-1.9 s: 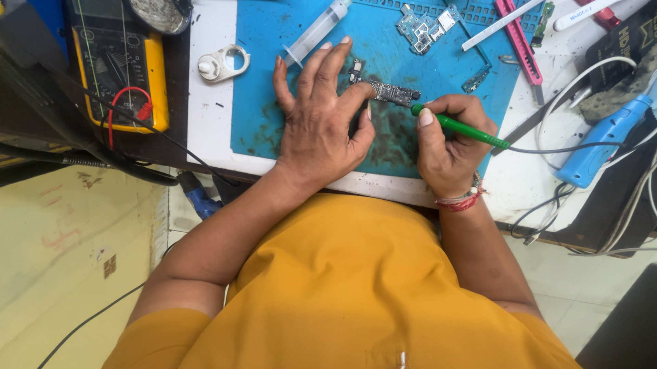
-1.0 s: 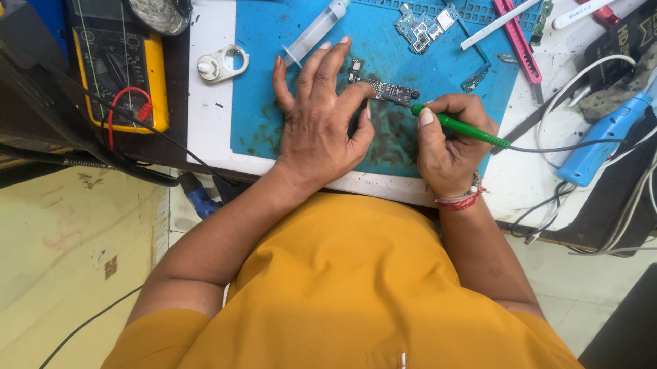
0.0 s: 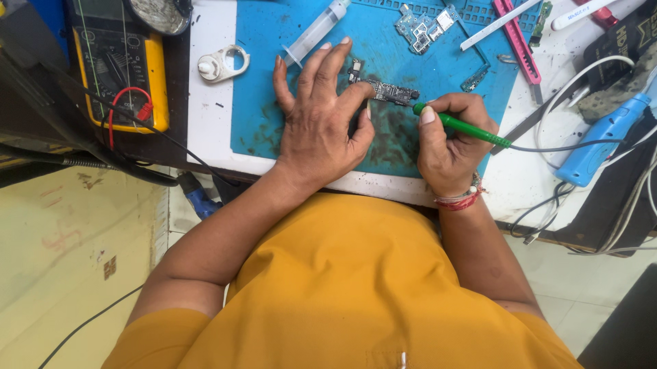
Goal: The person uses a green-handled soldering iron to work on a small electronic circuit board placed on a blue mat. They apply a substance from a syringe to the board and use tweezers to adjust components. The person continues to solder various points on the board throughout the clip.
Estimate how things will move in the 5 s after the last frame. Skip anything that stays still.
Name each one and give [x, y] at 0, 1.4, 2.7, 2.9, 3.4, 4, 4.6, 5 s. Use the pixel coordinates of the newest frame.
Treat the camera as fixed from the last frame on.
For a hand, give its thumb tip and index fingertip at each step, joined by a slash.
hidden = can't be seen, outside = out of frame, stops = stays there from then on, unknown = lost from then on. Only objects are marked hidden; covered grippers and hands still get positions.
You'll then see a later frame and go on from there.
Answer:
green soldering iron: [461, 125] [451, 138] [449, 136] [449, 136] [449, 137] stops
right hand: [432, 105]/[436, 106] [423, 115]/[429, 114] stops

